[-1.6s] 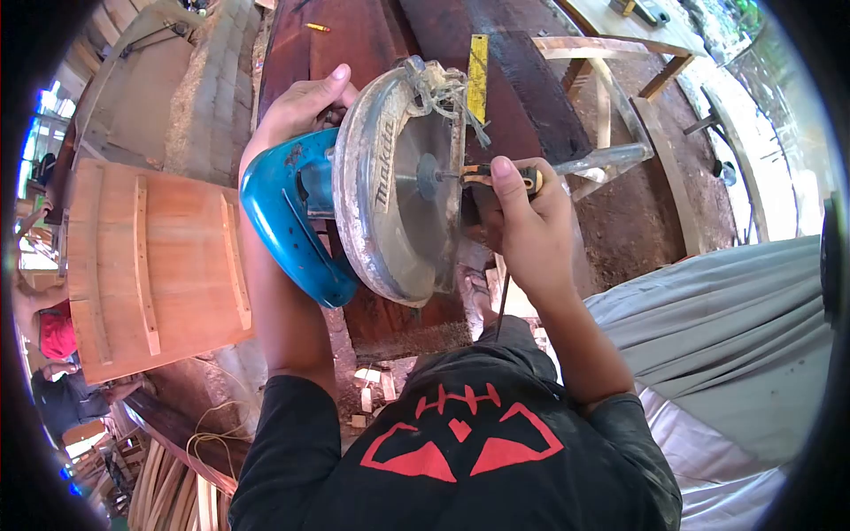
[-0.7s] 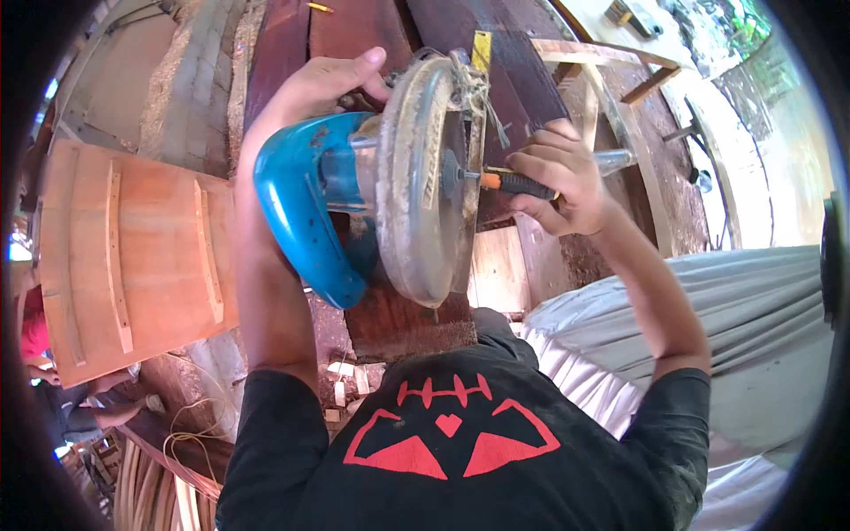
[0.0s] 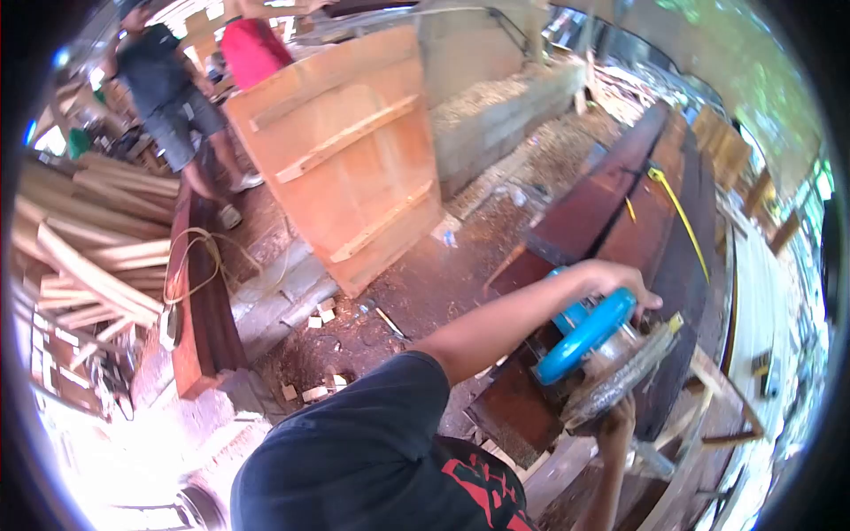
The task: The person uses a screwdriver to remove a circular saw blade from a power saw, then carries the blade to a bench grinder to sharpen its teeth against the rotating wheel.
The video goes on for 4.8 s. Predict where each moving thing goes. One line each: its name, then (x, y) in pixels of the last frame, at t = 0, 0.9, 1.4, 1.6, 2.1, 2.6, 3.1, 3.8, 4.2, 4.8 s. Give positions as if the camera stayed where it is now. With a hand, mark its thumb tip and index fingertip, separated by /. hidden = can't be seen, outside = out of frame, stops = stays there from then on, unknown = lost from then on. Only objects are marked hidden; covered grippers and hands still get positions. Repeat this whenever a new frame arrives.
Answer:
blue and silver circular saw: (604, 345) (600, 352) (605, 346) (604, 352) (594, 349) (613, 348) (632, 313) (635, 327) (623, 303) (567, 264)
left hand: (658, 304)/(634, 324) (657, 303)/(634, 323) (655, 305)/(630, 322) (636, 308)/(636, 319) (659, 292)/(634, 316) (597, 345)/(589, 315) (622, 283)/(624, 273) (624, 332)/(614, 314) (597, 274)/(596, 272) (517, 270)/(523, 267)
right hand: (611, 413)/(610, 393) (632, 385)/(627, 403) (631, 381)/(628, 388) (627, 387)/(628, 384) (629, 387)/(632, 390) (631, 382)/(632, 386) (635, 357)/(638, 363) (678, 343)/(672, 334) (684, 336)/(687, 329) (624, 239)/(627, 233)

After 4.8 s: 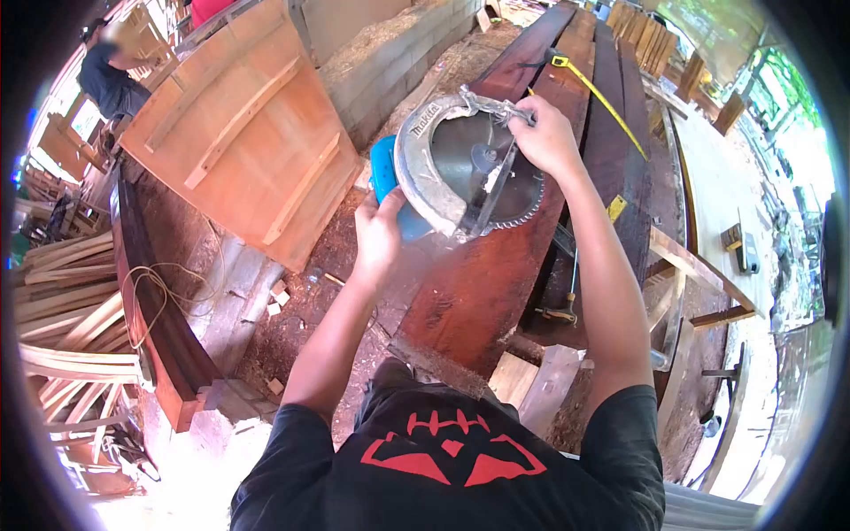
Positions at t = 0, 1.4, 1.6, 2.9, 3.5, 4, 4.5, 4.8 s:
blue and silver circular saw: (452, 166) (477, 121) (520, 152) (552, 239) (549, 250) (550, 250) (557, 245) (545, 247)
left hand: (395, 187)/(404, 183) (452, 87)/(460, 102) (520, 116)/(516, 128) (577, 258)/(537, 246) (601, 229)/(601, 205) (602, 208)/(596, 200) (447, 56)/(443, 36) (591, 164)/(583, 160)
right hand: (513, 122)/(518, 116) (563, 158)/(591, 143) (599, 221)/(633, 208) (583, 275)/(589, 259) (592, 286)/(588, 270) (584, 285)/(585, 259) (596, 291)/(589, 269) (589, 285)/(585, 274)

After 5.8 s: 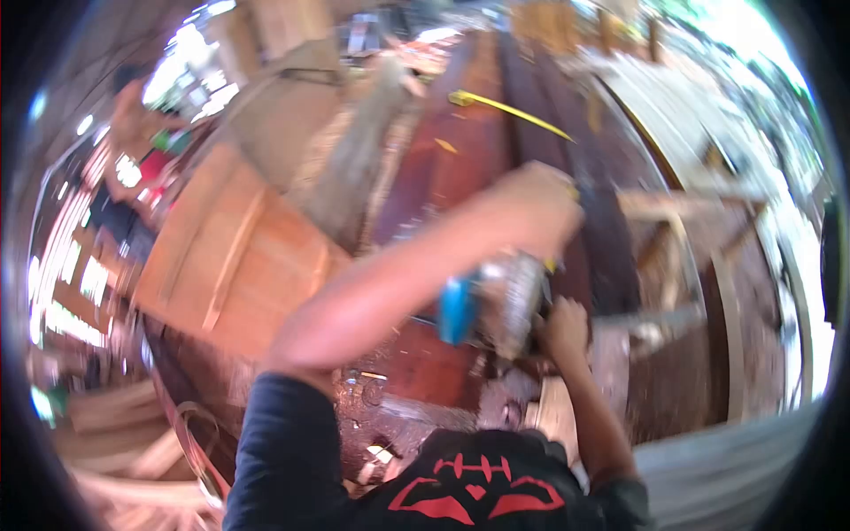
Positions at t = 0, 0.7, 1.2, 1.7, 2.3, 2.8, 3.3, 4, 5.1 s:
blue and silver circular saw: (491, 292) (495, 310) stops
black and orange T-handle screwdriver: (583, 317) (638, 305) (634, 301) (636, 311) (638, 298) (632, 302) (640, 293) (640, 299) (630, 311)
left hand: (551, 241)/(545, 235) (553, 288)/(565, 280) (555, 289)/(561, 281) (563, 284)/(567, 281) (563, 285)/(566, 281) (563, 287)/(566, 282) (571, 291)/(573, 283) (562, 289)/(563, 285) (563, 294)/(565, 286)
right hand: (540, 316)/(555, 309) (630, 306)/(634, 289) (648, 284)/(637, 288) (646, 305)/(637, 291) (641, 304)/(646, 288) (647, 298)/(648, 278) (649, 304)/(650, 289) (661, 306)/(662, 283) (636, 313)/(623, 294)

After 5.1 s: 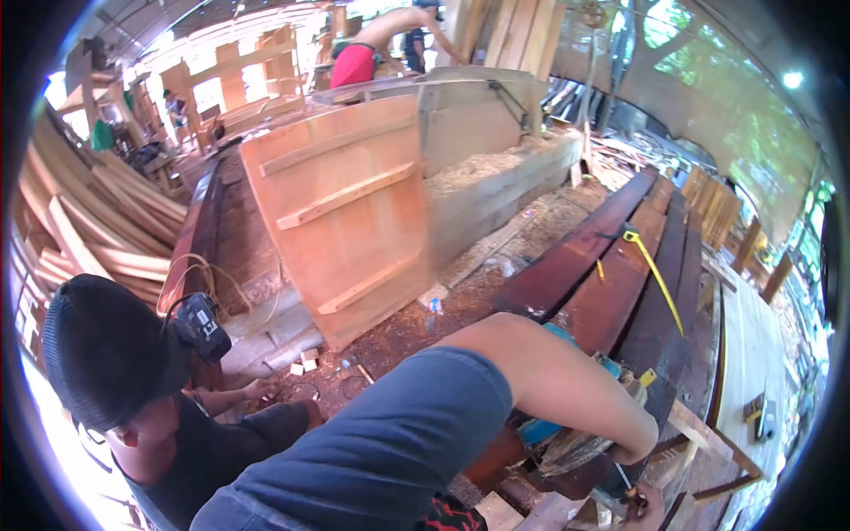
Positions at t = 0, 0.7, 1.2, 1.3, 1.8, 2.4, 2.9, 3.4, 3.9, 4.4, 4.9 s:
blue and silver circular saw: (560, 438) (560, 438) (560, 438) (560, 438) (560, 438) (579, 430) (586, 418) (582, 426) (581, 414) stops
black and orange T-handle screwdriver: (634, 495) (627, 481) (622, 472) (622, 471) (622, 467) (625, 466) (627, 459) (623, 474) (580, 476) stops
left hand: (601, 452)/(604, 446) (605, 453)/(603, 454) (607, 445)/(608, 440) (606, 443)/(605, 436) (602, 436)/(604, 434) (634, 407)/(649, 399) (638, 394)/(643, 378) (637, 404)/(640, 390) (639, 394)/(635, 379) stops
right hand: (638, 499)/(641, 481) (626, 483)/(627, 477) (626, 474)/(628, 472) (627, 474)/(629, 469) (623, 475)/(626, 474) (622, 469)/(631, 463) (626, 466)/(627, 464) (619, 475)/(622, 476) (609, 433)/(606, 438) (606, 427)/(605, 439) (601, 433)/(603, 434)

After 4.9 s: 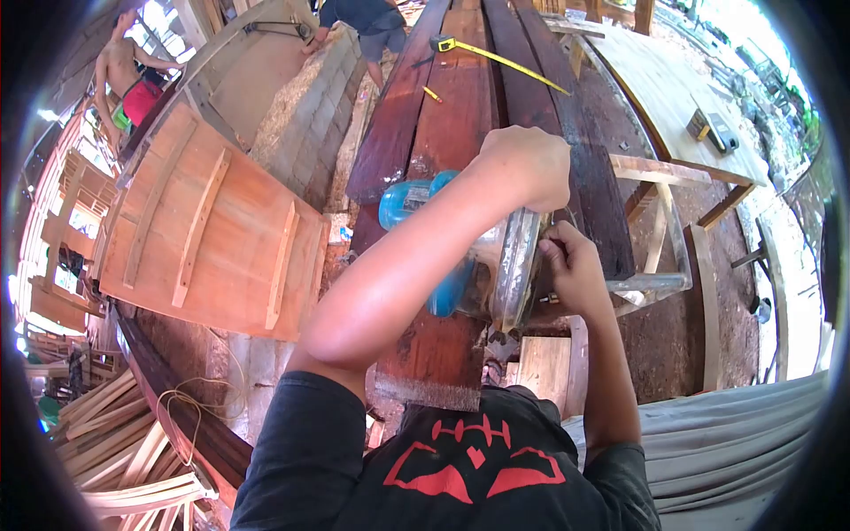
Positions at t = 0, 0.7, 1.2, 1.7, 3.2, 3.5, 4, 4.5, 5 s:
blue and silver circular saw: (485, 252) (486, 250) (437, 233) (428, 233) (348, 163) (353, 160) (353, 159) (341, 177) (336, 176)
left hand: (540, 184)/(534, 175) (539, 182)/(546, 159) (481, 156)/(479, 114) (468, 152)/(470, 118) (408, 98)/(402, 96) stops
right hand: (544, 244)/(548, 243) (542, 243)/(549, 246) (504, 219)/(515, 223) (497, 212)/(505, 222) (486, 73)/(504, 78) (527, 82)/(509, 118) (545, 76)/(535, 104) (497, 101)/(480, 109) (592, 68)/(568, 95)

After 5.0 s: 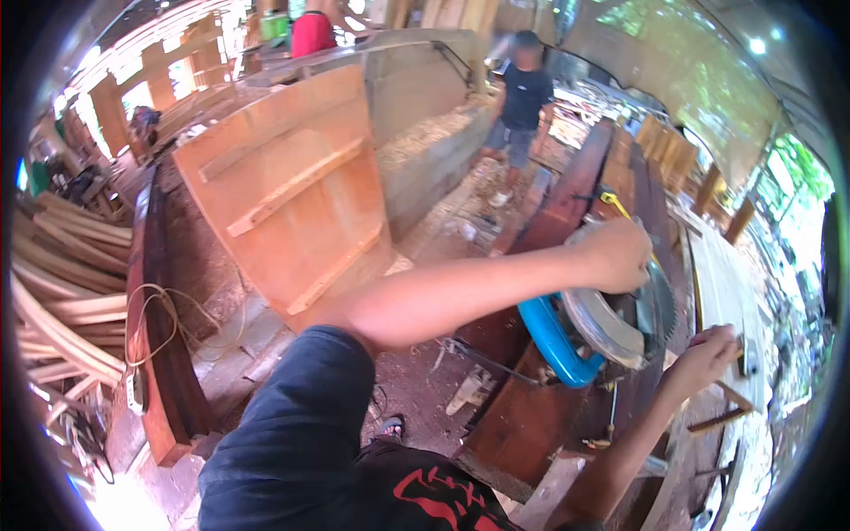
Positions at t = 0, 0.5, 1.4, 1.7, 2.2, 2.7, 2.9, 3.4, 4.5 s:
blue and silver circular saw: (598, 312) (599, 312) (602, 309) (602, 310) (598, 314) (608, 307) (627, 324) (697, 404) (632, 396)
left hand: (636, 276)/(632, 269) (641, 279)/(631, 269) (638, 278)/(631, 266) (639, 275)/(635, 266) (641, 272)/(642, 266) (600, 249)/(579, 275) (629, 260)/(616, 283) (702, 364)/(689, 385) (630, 375)/(616, 387)
right hand: (730, 328)/(710, 333) (695, 302)/(687, 308) (675, 309)/(661, 320) (674, 310)/(659, 318) (674, 307)/(661, 320) (663, 320)/(633, 311) (681, 332)/(662, 317) (745, 398)/(736, 386) (691, 381)/(674, 374)

